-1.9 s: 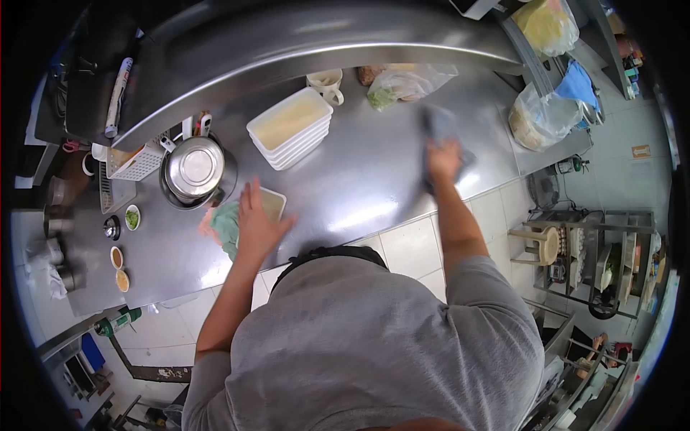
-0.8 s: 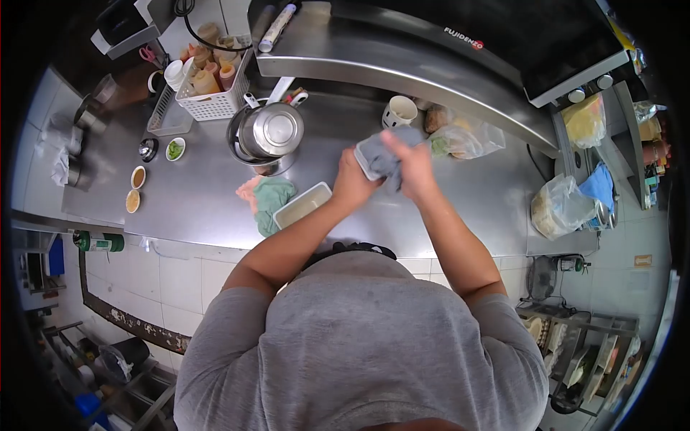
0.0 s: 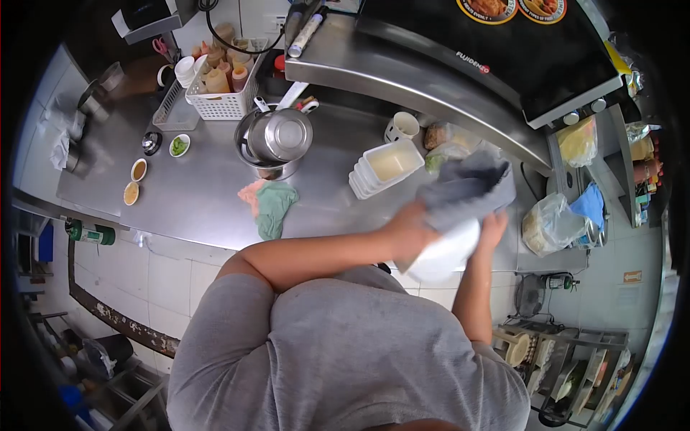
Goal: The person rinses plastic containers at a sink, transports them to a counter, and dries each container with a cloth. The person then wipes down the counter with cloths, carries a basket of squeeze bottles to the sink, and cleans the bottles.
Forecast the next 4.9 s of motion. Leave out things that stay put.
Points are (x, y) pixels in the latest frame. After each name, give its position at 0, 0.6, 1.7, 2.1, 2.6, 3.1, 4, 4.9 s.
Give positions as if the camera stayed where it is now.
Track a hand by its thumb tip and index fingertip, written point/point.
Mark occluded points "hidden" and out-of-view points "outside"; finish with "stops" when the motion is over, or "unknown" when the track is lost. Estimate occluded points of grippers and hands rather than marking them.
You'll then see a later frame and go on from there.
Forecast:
stack of white plastic containers: (386, 168) (386, 168) (340, 148) (325, 129) (342, 136) stops
single white plastic container: (440, 250) (395, 148) hidden hidden hidden hidden hidden hidden
gray cloth: (467, 191) (436, 223) (441, 225) (380, 205) (445, 249) (487, 311) (383, 284) hidden
left hand: (447, 230)/(454, 198) (420, 164)/(434, 133) (366, 127)/(360, 97) (390, 144)/(390, 106) (355, 282)/(358, 265) (342, 282)/(340, 279) (338, 275)/(344, 262) (270, 343)/(257, 338)
right hand: (480, 204)/(483, 186) (429, 164)/(441, 139) (433, 243)/(447, 230) (367, 208)/(375, 180) (453, 270)/(462, 256) (474, 320)/(487, 305) (410, 294)/(412, 287) (291, 231)/(284, 213)

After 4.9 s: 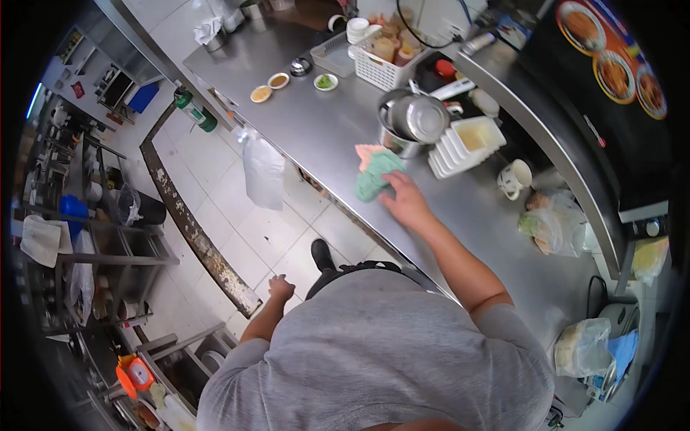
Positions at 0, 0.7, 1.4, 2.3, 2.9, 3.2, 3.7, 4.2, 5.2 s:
green and pink cloth: (377, 170) (349, 143) (343, 133) (343, 131) (335, 63) (344, 76) (355, 102) (348, 82) (358, 138)
gray tray of small white dishes: (343, 50) (343, 50) (343, 50) (343, 50) (350, 35) (350, 37) (346, 35) (347, 26) (344, 51)
left hand: (292, 287)/(284, 276) (233, 258)/(228, 252) (225, 154)/(223, 145) (289, 79)/(299, 67) (316, 53)/(315, 54) (315, 55)/(317, 57) (320, 45)/(319, 42) (324, 26)/(324, 24) (305, 59)/(314, 51)
right hand: (386, 197)/(389, 180) (351, 150)/(359, 136) (364, 67)/(381, 59) (333, 133)/(345, 127) (333, 63)/(335, 59) (344, 68)/(350, 69) (338, 101)/(344, 93) (340, 54)/(348, 49) (349, 120)/(366, 106)

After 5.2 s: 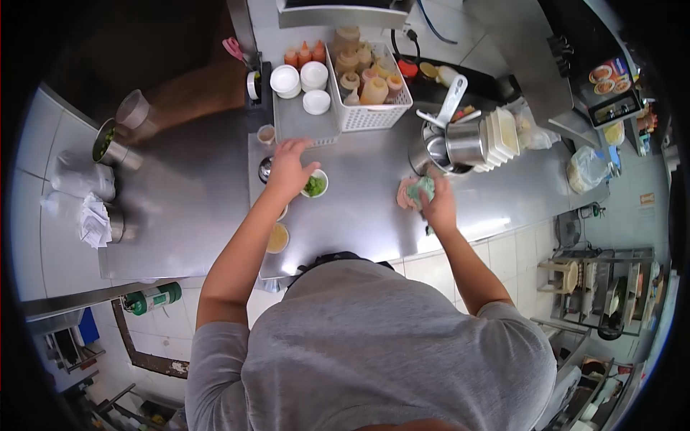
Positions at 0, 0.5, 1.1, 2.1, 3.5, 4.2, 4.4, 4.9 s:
green and pink cloth: (416, 194) (421, 200) (421, 200) (421, 200) (421, 200) (421, 200) (421, 200) (466, 207)
stack of steel pots: (446, 149) (448, 139) (464, 148) (498, 149) stops
white basket of squeeze bottles: (368, 86) (368, 86) (368, 86) (368, 86) (371, 113) (345, 179) (325, 197) (412, 129)
large squeeze bottle of tan sauce: (346, 44) hidden hidden hidden hidden (380, 93) (386, 95) (386, 95)
left hand: (316, 164)/(313, 146) outside/(437, 415) (506, 387)/(521, 361) (553, 342)/(557, 320) outside/(416, 423) outside outside (412, 164)/(382, 147)
right hand: (422, 192)/(430, 170) (444, 157)/(451, 161) (461, 167)/(470, 167) (498, 174)/(507, 166) (375, 122)/(388, 107) (440, 170)/(447, 154) (437, 200)/(451, 187) (458, 223)/(471, 213)

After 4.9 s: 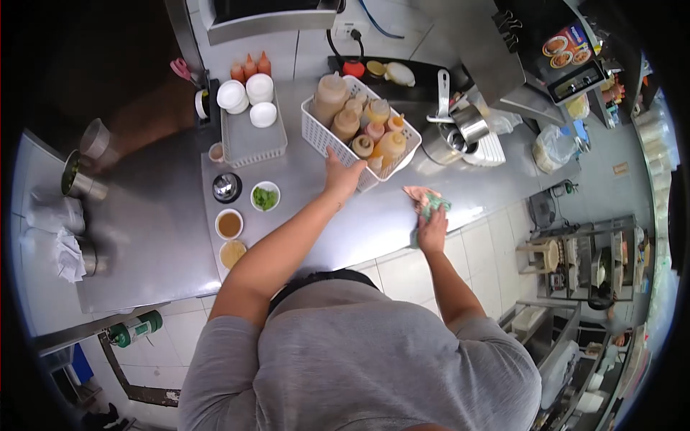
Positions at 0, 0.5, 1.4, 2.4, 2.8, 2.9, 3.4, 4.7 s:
green and pink cloth: (428, 201) (389, 157) (369, 143) (398, 220) (398, 220) (398, 220) hidden hidden
white basket of squeeze bottles: (359, 129) (357, 172) (355, 202) (324, 293) (277, 371) (268, 375) (217, 367) (115, 386)
large squeeze bottle of tan sauce: (329, 97) (336, 128) (333, 158) (330, 259) (265, 359) (255, 366) (194, 355) (102, 379)
squeeze bottle of dark sauce: hidden (331, 203) (335, 238) (287, 293) hidden hidden hidden hidden
left hand: (362, 164)/(330, 151) (339, 215)/(331, 187) (330, 246)/(317, 219) (300, 356)/(310, 353) (265, 417)/(275, 416) (260, 418)/(270, 418) (216, 399)/(226, 399) (122, 405)/(127, 407)
right hand: (421, 219)/(433, 207) (389, 160)/(385, 147) (368, 157)/(359, 145) (346, 246)/(336, 245) (285, 339)/(287, 342) (272, 345)/(276, 348) (207, 339)/(210, 339) (102, 371)/(102, 365)

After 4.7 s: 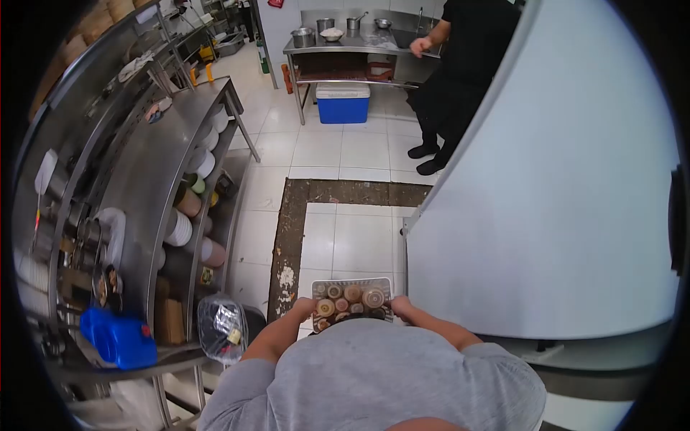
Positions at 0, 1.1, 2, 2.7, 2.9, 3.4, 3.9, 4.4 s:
white basket of squeeze bottles: (353, 301) (336, 147) (343, 47) (339, 32) stops
large squeeze bottle of tan sauce: (373, 297) (351, 132) (356, 43) (344, 18) stops
squeeze bottle of dark sauce: hidden hidden (358, 57) (354, 27) stops
left hand: (321, 299)/(315, 306) (310, 134)/(309, 140) (326, 29)/(327, 30) (327, 26)/(327, 27) (331, 28)/(331, 30) (340, 36)/(342, 37) (355, 41)/(353, 36) (403, 41)/(397, 36)
right hand: (385, 302)/(392, 305) (359, 132)/(363, 135) (359, 33)/(359, 36) (357, 48)/(358, 43) (357, 48)/(359, 44) (343, 45)/(349, 44) (355, 43)/(355, 38) (438, 58)/(441, 59)

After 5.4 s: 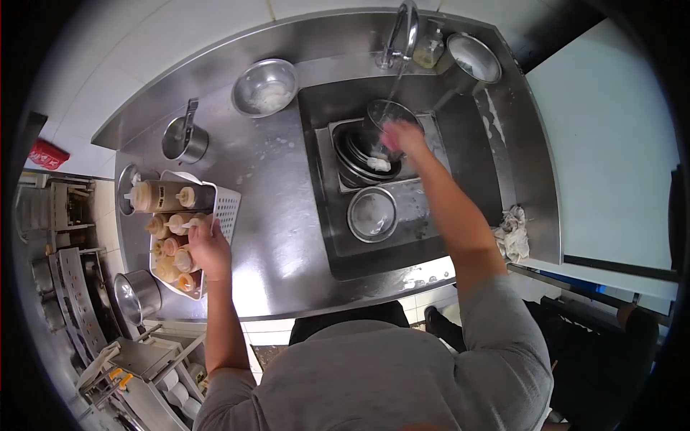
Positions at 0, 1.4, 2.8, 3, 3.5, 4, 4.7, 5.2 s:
large squeeze bottle of tan sauce: (157, 196) (365, 154) (253, 107) (267, 111) (289, 117) (262, 93) (274, 108) (274, 108)
squeeze bottle of dark sauce: (195, 197) (195, 197) (195, 197) (195, 197) (195, 197) (195, 197) (212, 149) (328, 160)
light blue scrubbing cloth: hidden (410, 154) (461, 51) (453, 50) (321, 118) (388, 120) (379, 121) (350, 141)
left hand: (214, 222)/(212, 218) (331, 108)/(365, 100) (284, 98)/(232, 103) (293, 102)/(251, 98) (313, 111)/(283, 104) (282, 90)/(237, 87) (224, 134)/(177, 121) (343, 149)/(332, 146)
right hand: (389, 122)/(386, 125) (400, 194)/(402, 152) (452, 59)/(457, 56) (451, 59)/(454, 56) (314, 131)/(323, 104) (385, 115)/(386, 112) (393, 98)/(369, 103) (347, 131)/(334, 143)

